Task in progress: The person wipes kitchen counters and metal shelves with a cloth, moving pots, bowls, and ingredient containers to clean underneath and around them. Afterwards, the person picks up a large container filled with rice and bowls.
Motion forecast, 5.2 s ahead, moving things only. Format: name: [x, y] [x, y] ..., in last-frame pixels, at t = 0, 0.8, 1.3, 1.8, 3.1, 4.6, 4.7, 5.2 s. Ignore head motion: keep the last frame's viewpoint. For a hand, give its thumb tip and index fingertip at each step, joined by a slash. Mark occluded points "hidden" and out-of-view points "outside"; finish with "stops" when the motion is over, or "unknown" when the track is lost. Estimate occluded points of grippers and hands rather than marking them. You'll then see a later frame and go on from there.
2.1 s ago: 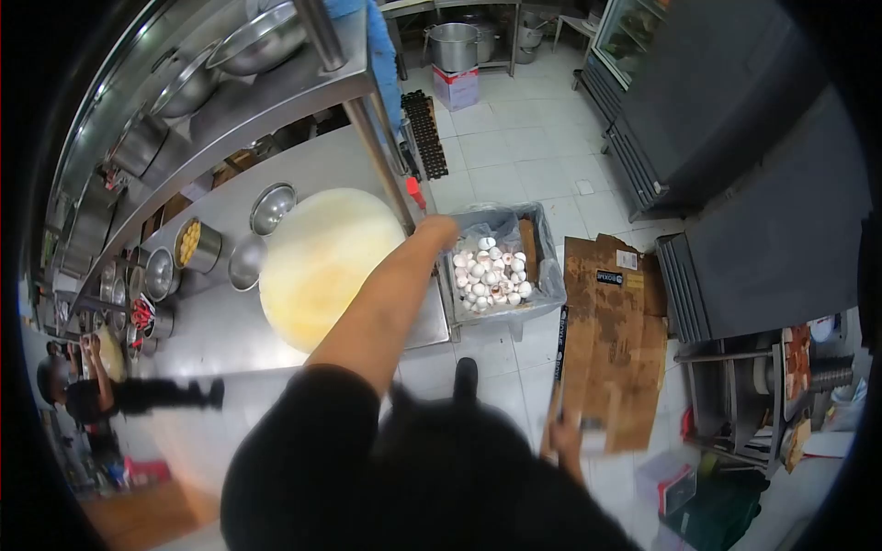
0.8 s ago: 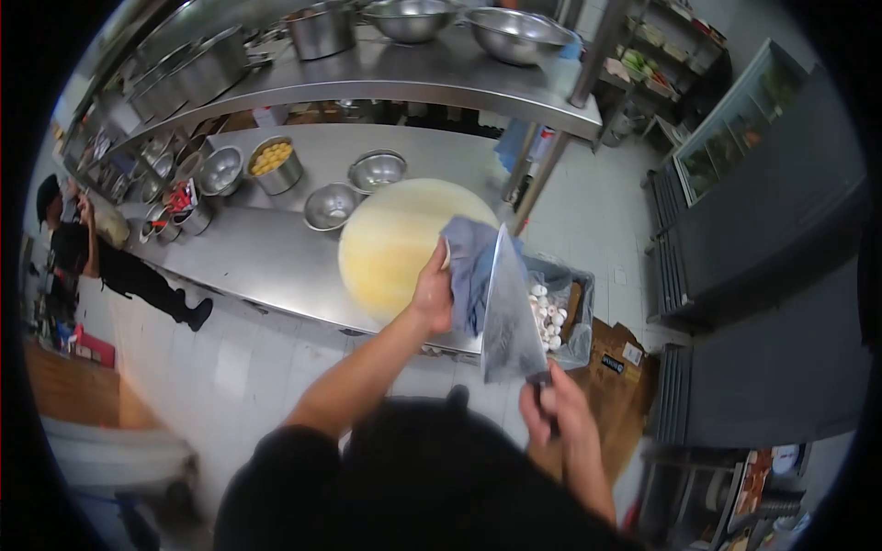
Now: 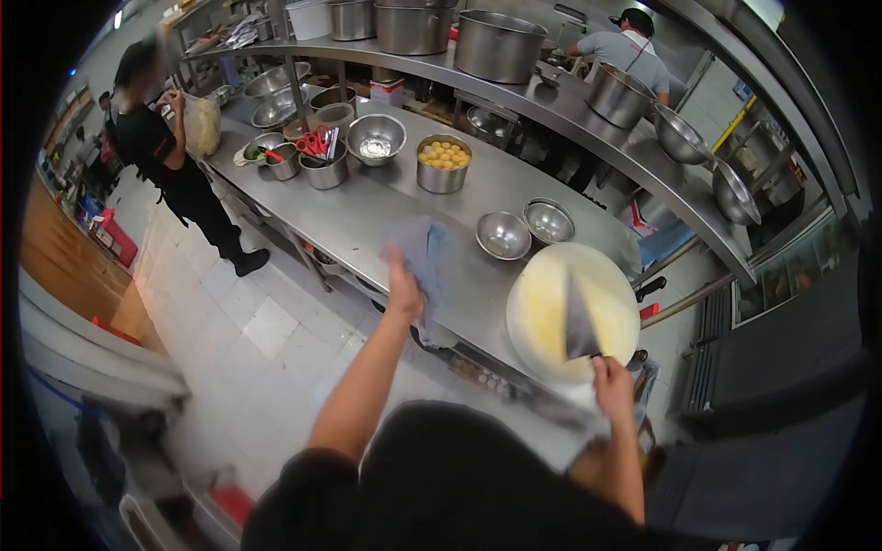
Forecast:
blue cleaning cloth: [425, 264] [367, 226] [343, 216] stops
large kitchen knife: [580, 325] [594, 286] hidden hidden hidden hidden hidden hidden
steel pot of egg yolks: [442, 163] [442, 163] [436, 143] [400, 110] [353, 98] stops
metal whisk: [332, 143] [332, 143] [332, 143] [332, 143] [333, 142] hidden hidden [400, 120]
left hand: [393, 242]/[426, 234] [367, 232]/[365, 217] [319, 218]/[311, 201] [242, 355]/[238, 362] [251, 292]/[251, 301] [230, 281]/[231, 286] [234, 298]/[235, 305] [227, 291]/[229, 294]
right hand: [597, 361]/[596, 363] [457, 169]/[459, 177] [450, 145]/[449, 152] [410, 114]/[409, 119] [322, 123]/[328, 122] [379, 97]/[386, 95] [385, 102]/[391, 102] [391, 112]/[395, 114]

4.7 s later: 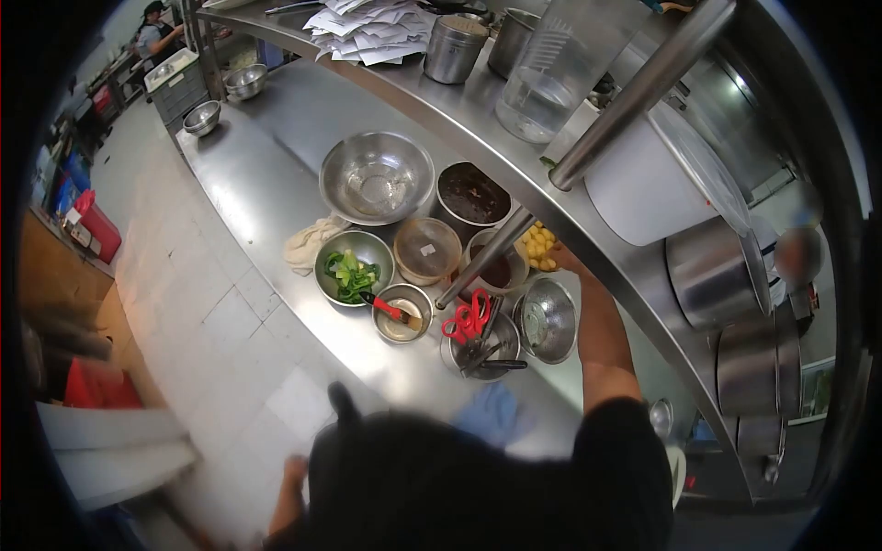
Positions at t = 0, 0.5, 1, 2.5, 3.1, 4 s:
left hand: [308, 456]/[307, 459] [293, 445]/[293, 443] [309, 463]/[310, 466] [302, 447]/[302, 447] [306, 448]/[305, 454] [307, 447]/[307, 454]

